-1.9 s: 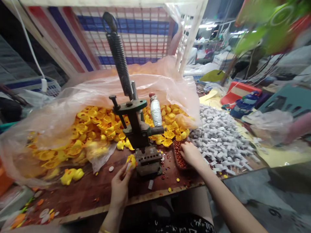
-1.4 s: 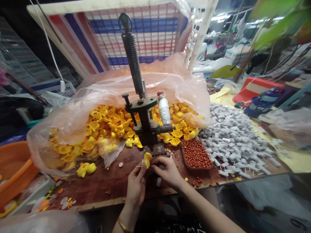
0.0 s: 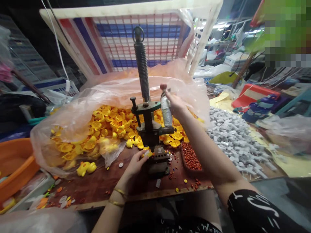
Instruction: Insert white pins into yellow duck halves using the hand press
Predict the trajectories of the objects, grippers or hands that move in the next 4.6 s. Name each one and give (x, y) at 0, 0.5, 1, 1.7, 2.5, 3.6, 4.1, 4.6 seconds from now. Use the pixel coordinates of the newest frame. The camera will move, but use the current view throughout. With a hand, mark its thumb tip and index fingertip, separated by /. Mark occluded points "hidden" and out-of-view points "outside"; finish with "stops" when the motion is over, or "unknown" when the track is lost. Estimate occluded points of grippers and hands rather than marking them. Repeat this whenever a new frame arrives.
yellow duck half: hidden (132, 142) (131, 154) (146, 170) (150, 169) (152, 171) (142, 160) (147, 160)
white pin block: hidden hidden hidden (194, 144) (187, 154) stops
left hand: (148, 156)/(148, 152) (138, 152)/(139, 147) (132, 161)/(126, 162) (146, 171)/(142, 165) (149, 170)/(145, 164) (150, 166)/(150, 157) (146, 169)/(143, 163) (146, 164)/(147, 162)
right hand: (169, 92)/(164, 98) (205, 137)/(205, 135) unknown

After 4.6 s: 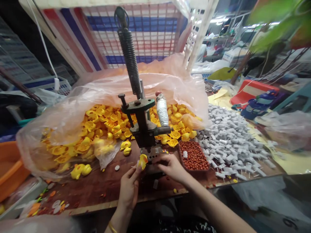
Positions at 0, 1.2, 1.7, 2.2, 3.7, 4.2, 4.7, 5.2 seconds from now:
tape-wrapped press lever: (162, 110) (162, 110) (169, 103) (162, 110) stops
yellow duck half: (143, 161) (148, 154) (147, 153) hidden hidden hidden hidden hidden
yellow duck half: (126, 148) (126, 148) (126, 148) (126, 148) (147, 163) (140, 165) (143, 163) (143, 162)
white pin block: (185, 154) (185, 154) (185, 154) (185, 154) (145, 171) (137, 169) (138, 167) (139, 165)
white pin block: (138, 164) (146, 155) (145, 154) hidden hidden hidden hidden hidden
left hand: (141, 166)/(143, 164) (149, 157)/(149, 151) (151, 156)/(149, 155) (118, 156)/(116, 152) (142, 169)/(134, 155) (133, 171)/(136, 166) (140, 168)/(142, 164) (141, 166)/(143, 163)
right hand: (159, 163)/(155, 162) (164, 126)/(164, 130) (172, 87)/(169, 96) (189, 154)/(188, 149) (175, 155)/(174, 156) (169, 160)/(166, 159) (148, 169)/(147, 168) (146, 167)/(147, 165)

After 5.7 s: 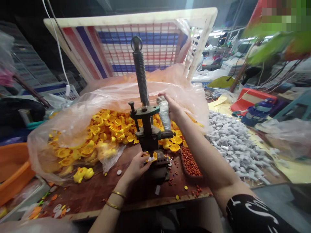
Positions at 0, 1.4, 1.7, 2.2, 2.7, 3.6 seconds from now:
yellow duck half: hidden hidden (129, 146) (147, 166) (145, 162) (145, 162)
white pin block: hidden hidden (189, 152) (160, 173) (148, 172) (142, 165)
left hand: (151, 161)/(154, 160) (137, 145)/(135, 143) (134, 148)/(132, 150) (144, 178)/(142, 171) (144, 174)/(147, 164) (147, 167)/(146, 164)
right hand: (169, 92)/(160, 103) (208, 142)/(210, 144) (193, 152)/(190, 149) (161, 174)/(160, 172) (167, 169)/(159, 164) (152, 168)/(149, 166)

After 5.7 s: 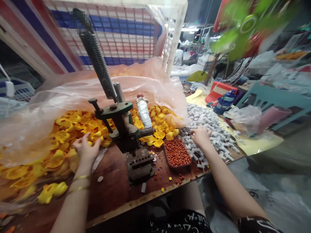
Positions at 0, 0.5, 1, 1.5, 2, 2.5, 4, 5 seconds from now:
yellow duck half: hidden (109, 154) (130, 172) (137, 178) (140, 173) (122, 171) (126, 166) (119, 157)
white pin block: hidden hidden (146, 164) (145, 170) (132, 173) (120, 176) (122, 171) (118, 160)
left hand: (101, 138)/(93, 136) (109, 160)/(106, 159) (123, 183)/(123, 186) (128, 189)/(132, 193) (135, 189)/(133, 175) (124, 177)/(121, 170) (125, 171)/(127, 167) (122, 161)/(123, 157)
right hand: (192, 134)/(191, 135) (186, 128)/(188, 129) (148, 165)/(147, 160) (144, 174)/(146, 173) (144, 178)/(143, 173) (177, 153)/(176, 155) (131, 172)/(132, 168) (145, 97)/(144, 103)

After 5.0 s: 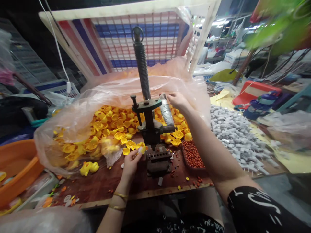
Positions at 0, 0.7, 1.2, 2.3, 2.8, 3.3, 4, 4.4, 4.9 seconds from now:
tape-wrapped press lever: (166, 111) (166, 111) (166, 111) (166, 112) (167, 99) (167, 110) stops
yellow duck half: (141, 148) (141, 158) (147, 157) (154, 151) (149, 149) hidden hidden hidden hidden
yellow duck half: (133, 156) (133, 156) (133, 156) (133, 156) (133, 156) (133, 156) (150, 160) (153, 161) (141, 156)
white pin block: (140, 150) (139, 160) (144, 160) (152, 153) (150, 151) hidden hidden hidden hidden
white pin block: hidden hidden hidden hidden hidden hidden (165, 163) (155, 172) (140, 161)
left hand: (144, 152)/(144, 149) (140, 162)/(140, 158) (146, 162)/(147, 159) (152, 156)/(155, 153) (153, 152)/(154, 152) (133, 158)/(131, 155) (153, 167)/(151, 161) (151, 171)/(151, 160) (145, 162)/(142, 155)
right hand: (168, 95)/(167, 101) (192, 153)/(192, 155) (154, 162)/(151, 161) (169, 99)/(165, 108) (171, 84)/(161, 93) (212, 132)/(215, 136) (167, 158)/(166, 157) (157, 168)/(157, 168) (189, 151)/(188, 154)

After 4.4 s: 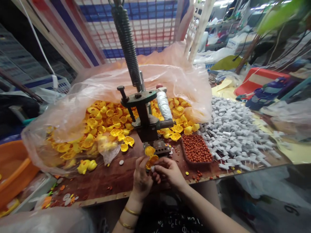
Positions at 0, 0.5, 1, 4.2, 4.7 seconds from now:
yellow duck half: (151, 157) (139, 153) (148, 152) hidden hidden
white pin block: (153, 169) (137, 158) (145, 156) hidden hidden
left hand: (149, 168)/(148, 157) (143, 158)/(140, 152) (147, 157)/(146, 152) (158, 172)/(156, 164) unknown
right hand: (154, 166)/(155, 165) (188, 146)/(187, 149) (156, 159)/(153, 159) (160, 130)/(161, 123) (177, 128)/(177, 125)

